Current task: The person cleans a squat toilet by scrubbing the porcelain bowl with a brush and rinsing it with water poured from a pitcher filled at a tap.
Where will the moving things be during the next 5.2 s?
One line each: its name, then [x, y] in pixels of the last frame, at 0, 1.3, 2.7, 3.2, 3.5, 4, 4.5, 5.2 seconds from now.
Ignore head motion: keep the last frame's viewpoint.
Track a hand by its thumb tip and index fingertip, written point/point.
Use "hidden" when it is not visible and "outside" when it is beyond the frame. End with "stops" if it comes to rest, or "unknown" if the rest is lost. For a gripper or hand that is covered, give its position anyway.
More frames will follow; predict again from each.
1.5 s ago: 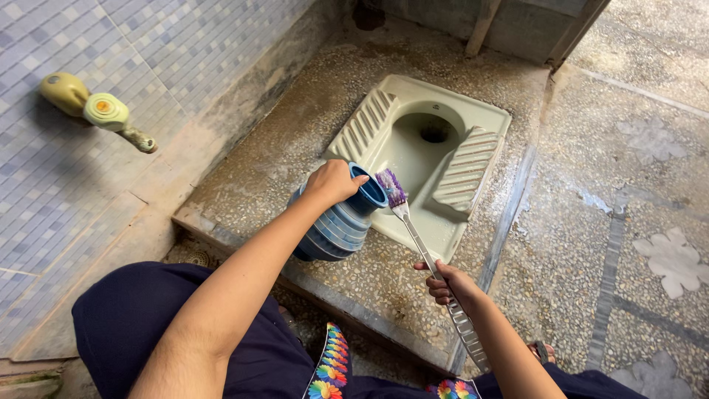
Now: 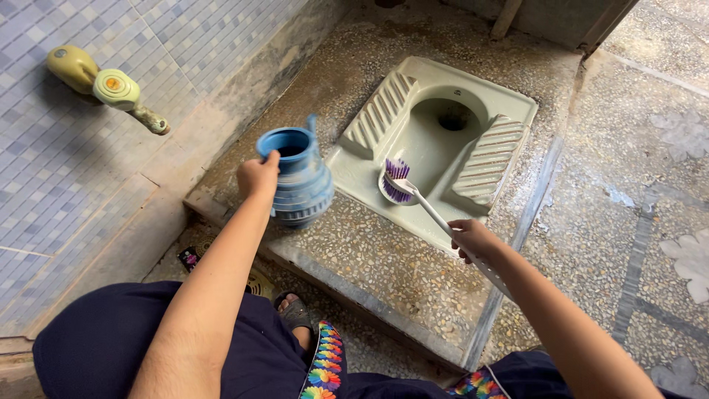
blue plastic pitcher: [295, 177] [245, 145] [245, 145] [245, 145] [245, 145] [245, 145] [245, 145] [314, 184]
white toilet brush with purple bristles: [441, 224] [483, 108] [462, 105] [468, 107] [474, 98] [482, 136] [473, 182] [461, 205]
left hand: [276, 152]/[274, 172] [367, 121]/[357, 119] [375, 102]/[366, 96] [375, 103]/[366, 96] [374, 102]/[366, 95] [347, 122]/[339, 112] [242, 166]/[227, 175] [303, 151]/[293, 171]
right hand: [452, 236]/[446, 227] [489, 110]/[490, 109] [468, 112]/[472, 108] [473, 113]/[480, 108] [478, 110]/[482, 103] [496, 140]/[498, 149] [483, 195]/[469, 200] [476, 239]/[464, 233]

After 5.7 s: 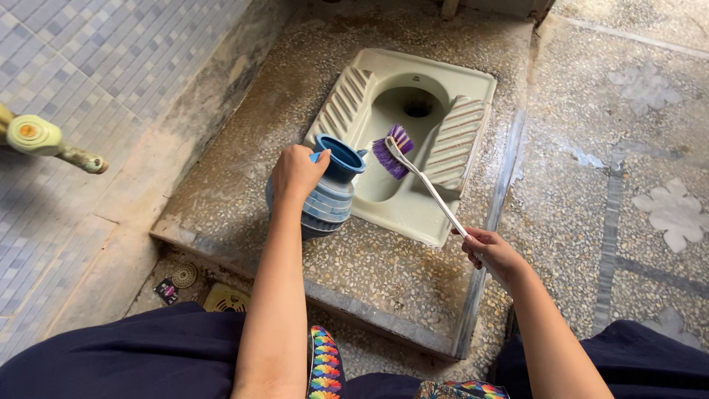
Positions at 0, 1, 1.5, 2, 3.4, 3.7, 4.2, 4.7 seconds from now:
blue plastic pitcher: [321, 191] [318, 193] [311, 203] [314, 195] [339, 182] [331, 188] [261, 178] [181, 190]
white toilet brush with purple bristles: [440, 202] [421, 214] [442, 187] [435, 208] [432, 213] [426, 222] [410, 209] [378, 238]
left hand: [329, 151]/[311, 169] [325, 158]/[309, 175] [337, 170]/[320, 171] [329, 155]/[311, 162] [338, 147]/[326, 165] [329, 152]/[316, 167] [227, 164]/[242, 179] [159, 196]/[164, 203]
right hand: [465, 239]/[452, 233] [434, 229]/[426, 213] [449, 207]/[441, 196] [447, 224]/[438, 219] [443, 232]/[434, 211] [434, 233]/[428, 213] [416, 224]/[413, 226] [402, 244]/[419, 257]

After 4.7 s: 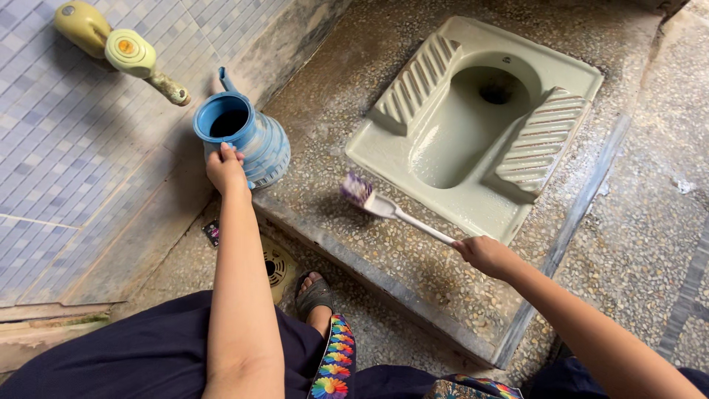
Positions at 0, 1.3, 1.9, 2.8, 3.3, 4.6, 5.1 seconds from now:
blue plastic pitcher: [246, 141] [228, 134] stops
white toilet brush with purple bristles: [430, 229] [440, 195] [473, 206] [458, 230] [408, 211] [404, 199] [450, 233]
left hand: [226, 143]/[229, 150] [226, 112]/[242, 114] [290, 105]/[302, 110] [300, 109]/[308, 112] [281, 118]/[289, 118] [246, 98]/[258, 100] [208, 98]/[225, 101]
right hand: [454, 241]/[469, 257] [448, 206]/[463, 224] [478, 220]/[496, 241] [474, 246]/[495, 265] [414, 219]/[434, 235] [404, 206]/[421, 222] [461, 248]/[484, 273]

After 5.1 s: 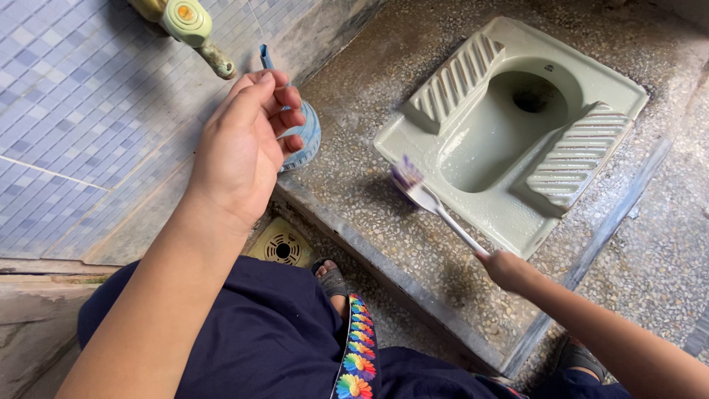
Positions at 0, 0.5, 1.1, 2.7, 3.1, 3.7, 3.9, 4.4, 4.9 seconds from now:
white toilet brush with purple bristles: [465, 238] [412, 194] [404, 201] [425, 129] [412, 123] [401, 132] [402, 142] [391, 151] [436, 123]
left hand: [264, 79]/[280, 83] [261, 69]/[274, 72] [312, 59]/[318, 65] outside/[346, 0] outside/[346, 3] outside/[350, 11] [346, 2]/[354, 15] [350, 3]/[360, 14] [350, 4]/[363, 17]
right hand: [475, 254]/[496, 282] [414, 203]/[429, 226] [412, 223]/[413, 209] [435, 148]/[444, 138] [420, 142]/[426, 140] [415, 155]/[421, 153] [415, 159]/[424, 150] [396, 160]/[405, 158] [439, 141]/[442, 146]

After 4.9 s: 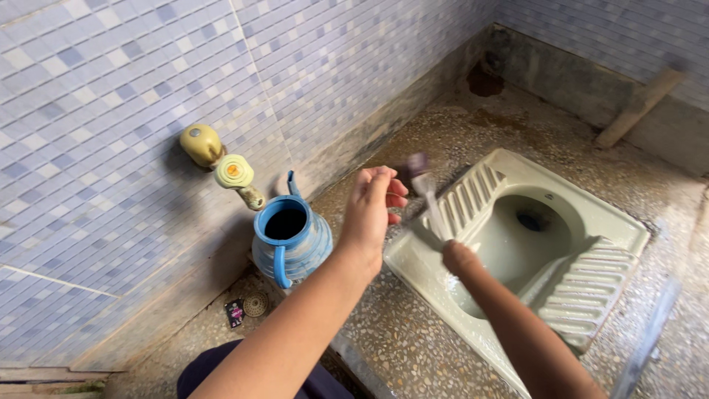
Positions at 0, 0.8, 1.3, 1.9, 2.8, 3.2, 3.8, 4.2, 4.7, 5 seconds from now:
white toilet brush with purple bristles: [442, 231] [476, 289] [469, 259] [470, 241] [482, 283] [491, 212] [507, 197] [482, 254] [483, 218] [475, 291]
left hand: [383, 170]/[392, 177] [358, 183]/[370, 186] [348, 184]/[360, 187] [359, 189]/[372, 193] [366, 190]/[381, 195] [374, 185]/[390, 192] [391, 179]/[406, 188] [382, 180]/[396, 189] [384, 185]/[401, 194] [385, 187]/[402, 197]
right hand: [446, 248]/[449, 253] [497, 319]/[488, 289] [479, 287]/[480, 261] [470, 265]/[474, 243] [481, 310]/[490, 281] [490, 236]/[495, 214] [502, 223]/[508, 199] [478, 276]/[488, 251] [480, 239]/[485, 215] [473, 314]/[482, 285]

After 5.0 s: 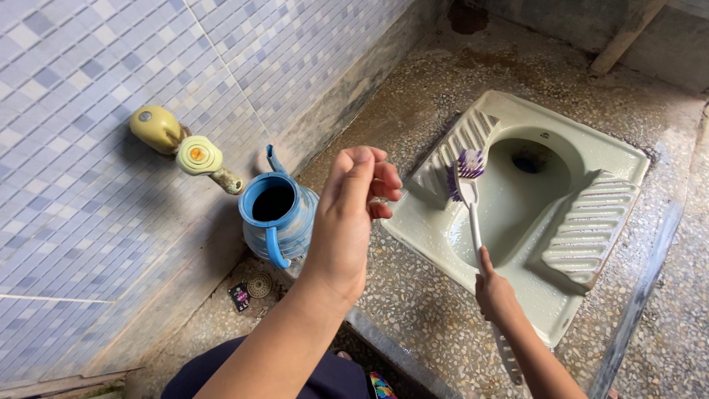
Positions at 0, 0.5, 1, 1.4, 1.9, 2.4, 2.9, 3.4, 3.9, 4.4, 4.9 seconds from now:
white toilet brush with purple bristles: [479, 249] [450, 211] [459, 188] [465, 231] [465, 248] [465, 257] [463, 266] [549, 320] [584, 328] [553, 302] [520, 302]
left hand: [362, 156]/[383, 164] [363, 156]/[383, 166] [359, 157]/[377, 165] [349, 161]/[368, 168] [344, 166]/[363, 172] [328, 179]/[347, 183] [347, 191]/[359, 198] [405, 229]/[409, 235] [465, 263]/[464, 272] outside/[537, 342] [513, 340]/[501, 305]
right hand: [478, 273]/[485, 242] [456, 240]/[457, 212] [464, 221]/[464, 193] [472, 263]/[474, 230] [468, 278]/[472, 244] [478, 293]/[471, 256] [483, 300]/[470, 262] [549, 347]/[555, 317] [587, 359]/[594, 333] [545, 323]/[557, 304] [567, 312]/[562, 294]

